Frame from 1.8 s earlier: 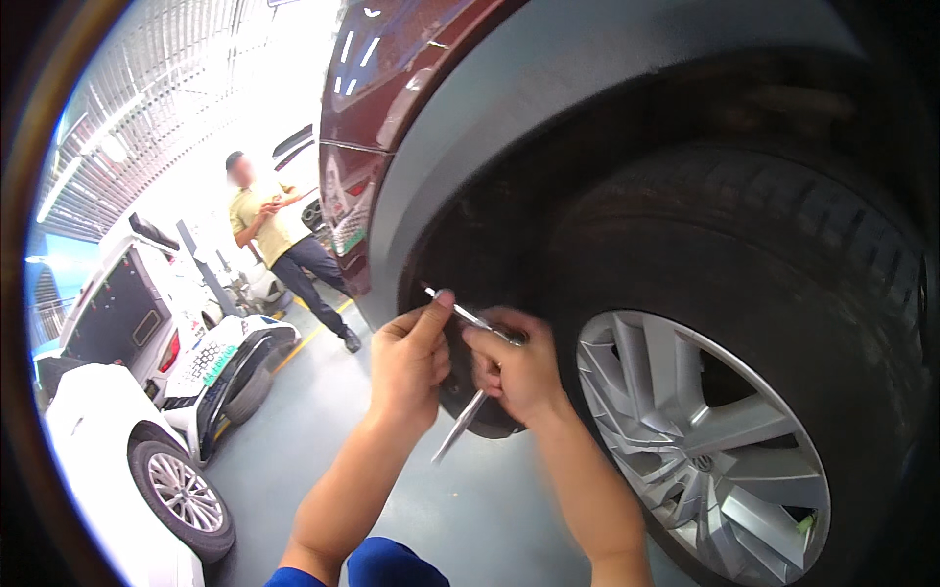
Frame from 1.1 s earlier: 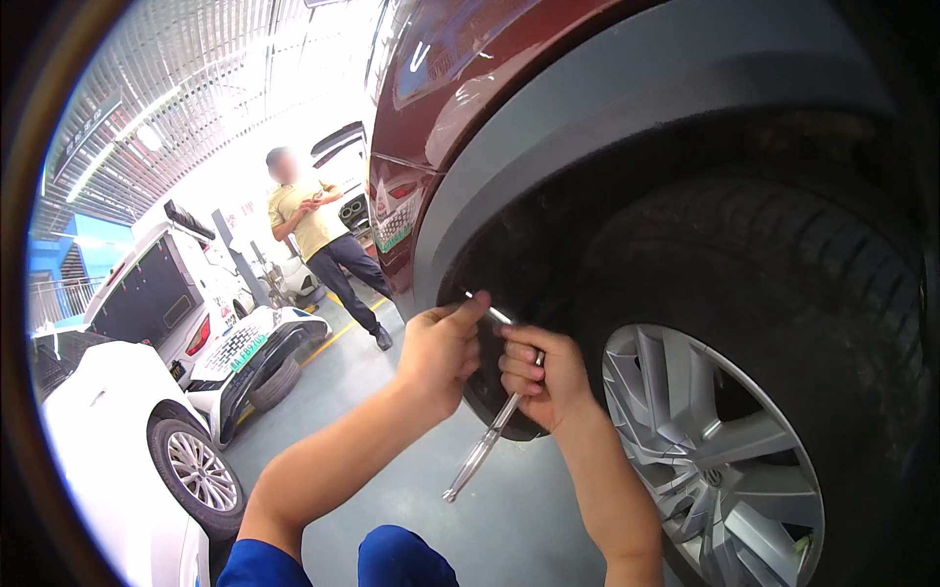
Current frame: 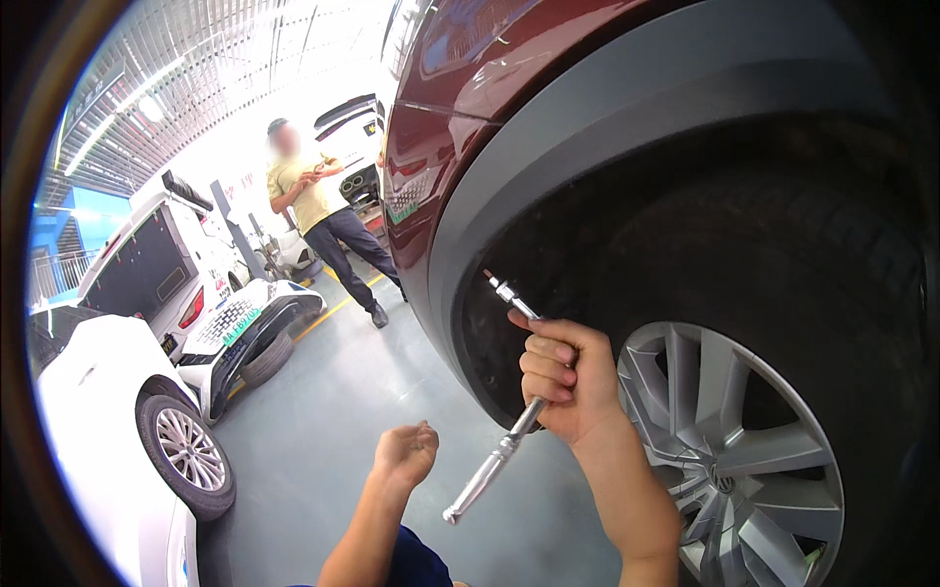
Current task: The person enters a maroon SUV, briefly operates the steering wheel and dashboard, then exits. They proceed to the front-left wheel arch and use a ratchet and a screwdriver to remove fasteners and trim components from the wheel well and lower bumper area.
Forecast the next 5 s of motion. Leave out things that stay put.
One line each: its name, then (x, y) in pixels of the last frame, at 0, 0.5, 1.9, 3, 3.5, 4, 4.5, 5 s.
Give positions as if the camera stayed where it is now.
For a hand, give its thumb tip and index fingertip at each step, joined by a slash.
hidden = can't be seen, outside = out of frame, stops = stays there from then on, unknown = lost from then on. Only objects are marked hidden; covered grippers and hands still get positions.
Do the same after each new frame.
chrome ratchet wrench with extension: (530, 408) (565, 347) (561, 344) (606, 433) outside outside (293, 342) (341, 221)
handful of small screws: hidden (429, 443) (495, 343) (476, 464) (478, 493) hidden hidden hidden
left hand: (419, 428)/(423, 420) (432, 431)/(438, 421) (478, 281)/(491, 286) (473, 444)/(471, 453) (480, 477)/(475, 482) (401, 547)/(386, 559) (236, 439)/(241, 441) (276, 332)/(277, 332)
right hand: (534, 332)/(523, 315) (541, 312)/(533, 306) (541, 314)/(542, 294) (618, 409)/(624, 410) outside outside (266, 351)/(291, 359) (334, 224)/(340, 224)

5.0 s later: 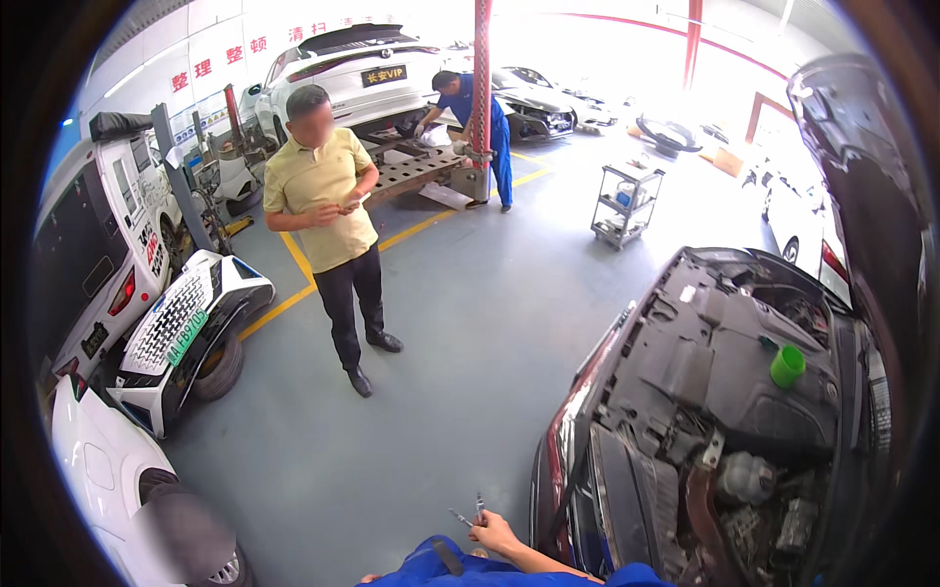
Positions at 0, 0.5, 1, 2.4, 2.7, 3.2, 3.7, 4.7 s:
chrome ratchet wrench with extension: (473, 515) (543, 394) (635, 399) (692, 326) hidden hidden hidden hidden
left hand: (379, 558)/(384, 560) (398, 414)/(399, 418) (609, 292)/(608, 294) (608, 221)/(606, 224) (616, 238)/(614, 243) (582, 229)/(583, 232) (612, 184)/(611, 186) (642, 174)/(639, 177)
right hand: (473, 527)/(477, 525) (558, 382)/(563, 383) (649, 390)/(648, 392) (699, 313)/(699, 316) (713, 302)/(709, 312) (700, 221)/(701, 226) (664, 192)/(663, 193) (649, 170)/(649, 170)

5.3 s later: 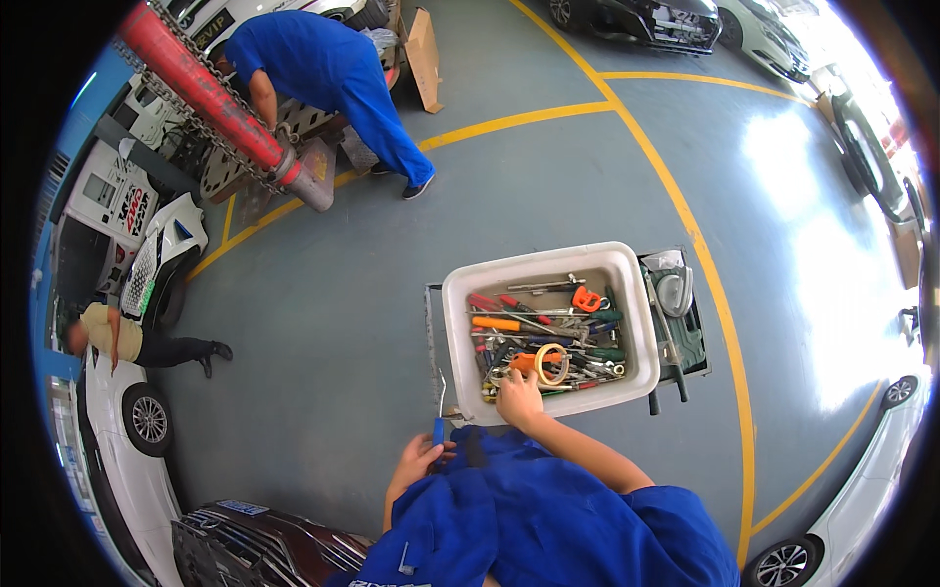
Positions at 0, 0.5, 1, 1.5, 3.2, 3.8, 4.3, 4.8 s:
blue-handled bent trim clip remover: (439, 415) (425, 427) (392, 416) (334, 420) hidden hidden (166, 447) (169, 497)
small blue-handled screwdriver: hidden hidden (521, 326) (400, 337) hidden hidden hidden hidden
left hand: (441, 446)/(440, 436) (424, 457)/(422, 448) (391, 442)/(393, 435) (337, 442)/(341, 438) (239, 460)/(243, 460) (214, 475)/(215, 471) (180, 518)/(181, 522) (175, 525)/(175, 526)
right hand: (503, 392)/(508, 382) (480, 359)/(492, 348) (523, 331)/(524, 332) (415, 319)/(418, 326) (206, 393)/(207, 390) (177, 407)/(178, 404) (168, 447)/(168, 444) (169, 471)/(169, 469)

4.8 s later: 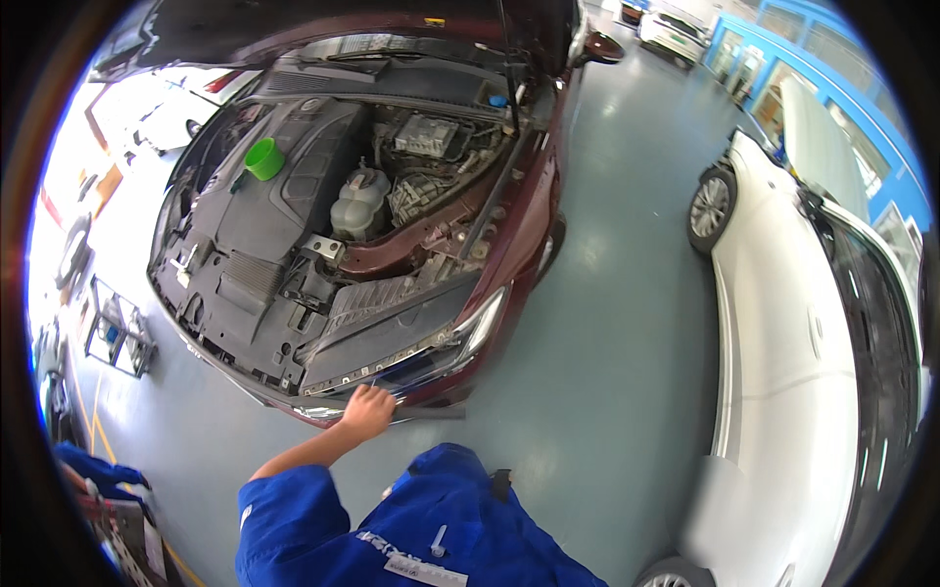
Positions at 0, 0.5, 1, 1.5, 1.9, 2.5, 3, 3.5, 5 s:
blue-handled bent trim clip remover: (540, 499) (649, 380) (560, 336) (483, 369) (481, 377) (484, 371) (489, 375) (488, 369) (486, 362)
dark gray plastic wheel arch trim: hidden hidden (532, 254) (532, 254) (461, 289) (510, 315) (507, 327) (503, 331) (501, 352)
left hand: (388, 409)/(384, 405) (369, 356)/(341, 356) (495, 381)/(490, 383) (492, 368)/(479, 379) (481, 364)/(479, 371) (482, 366)/(477, 377) (486, 366)/(480, 383) (483, 367)/(483, 380) (488, 366)/(477, 375)
right hand: (543, 548)/(547, 552) (638, 377)/(639, 384) (553, 345)/(558, 352) (473, 369)/(475, 376) (470, 372)/(466, 382) (477, 370)/(477, 377) (481, 372)/(479, 379) (480, 366)/(480, 374) (495, 362)/(490, 358)

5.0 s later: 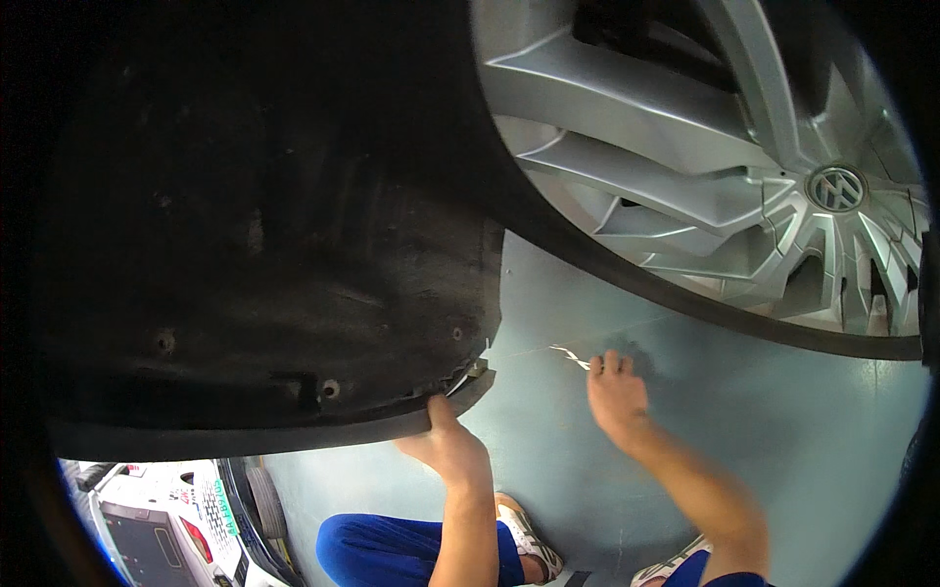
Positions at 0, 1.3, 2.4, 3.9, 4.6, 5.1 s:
blue-handled bent trim clip remover: (586, 365) (497, 409) (524, 390) (396, 445) (393, 399) (397, 415)
dark gray plastic wheel arch trim: (279, 436) (303, 437) (268, 441) (202, 448) (178, 450) (152, 452)
left hand: (439, 396)/(397, 377) (437, 393)/(409, 376) (439, 398)/(419, 382) (440, 421)/(409, 402) (446, 401)/(400, 390) (428, 405)/(418, 400)
right hand: (599, 384)/(603, 366) (517, 438)/(504, 401) (555, 417)/(532, 393) (427, 468)/(407, 438) (424, 393)/(415, 398) (406, 449)/(395, 432)

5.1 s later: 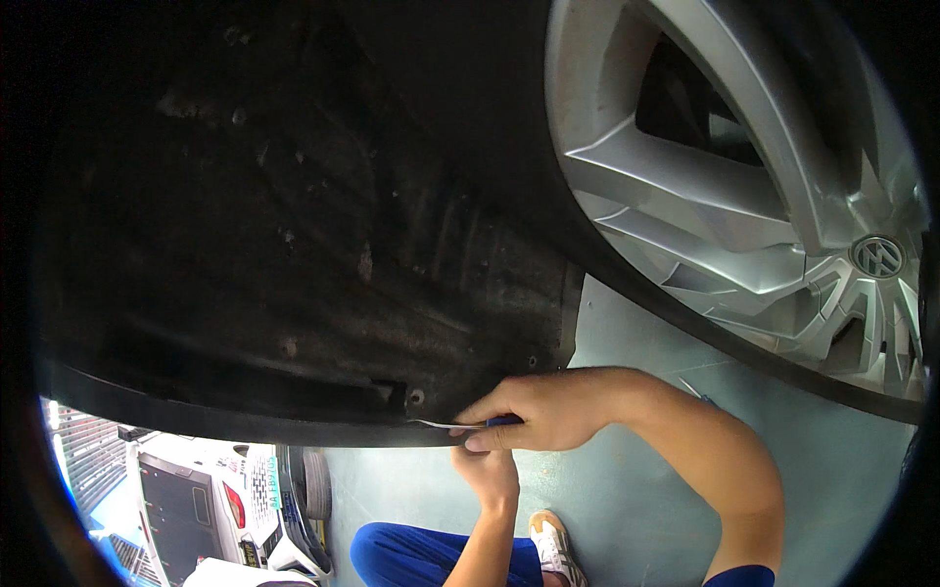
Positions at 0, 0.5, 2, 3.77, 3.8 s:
blue-handled bent trim clip remover: (470, 426) (471, 451) (476, 454) hidden hidden
dark gray plastic wheel arch trim: (264, 430) (288, 442) (150, 316) (257, 577) (245, 565)
left hand: (498, 420)/(490, 415) (480, 414)/(474, 416) (281, 463)/(184, 401) (321, 494)/(292, 479) (316, 496)/(281, 480)
right hand: (473, 455)/(466, 439) (507, 478)/(493, 430) (466, 495)/(473, 455) (327, 578)/(318, 525) (300, 570)/(272, 511)

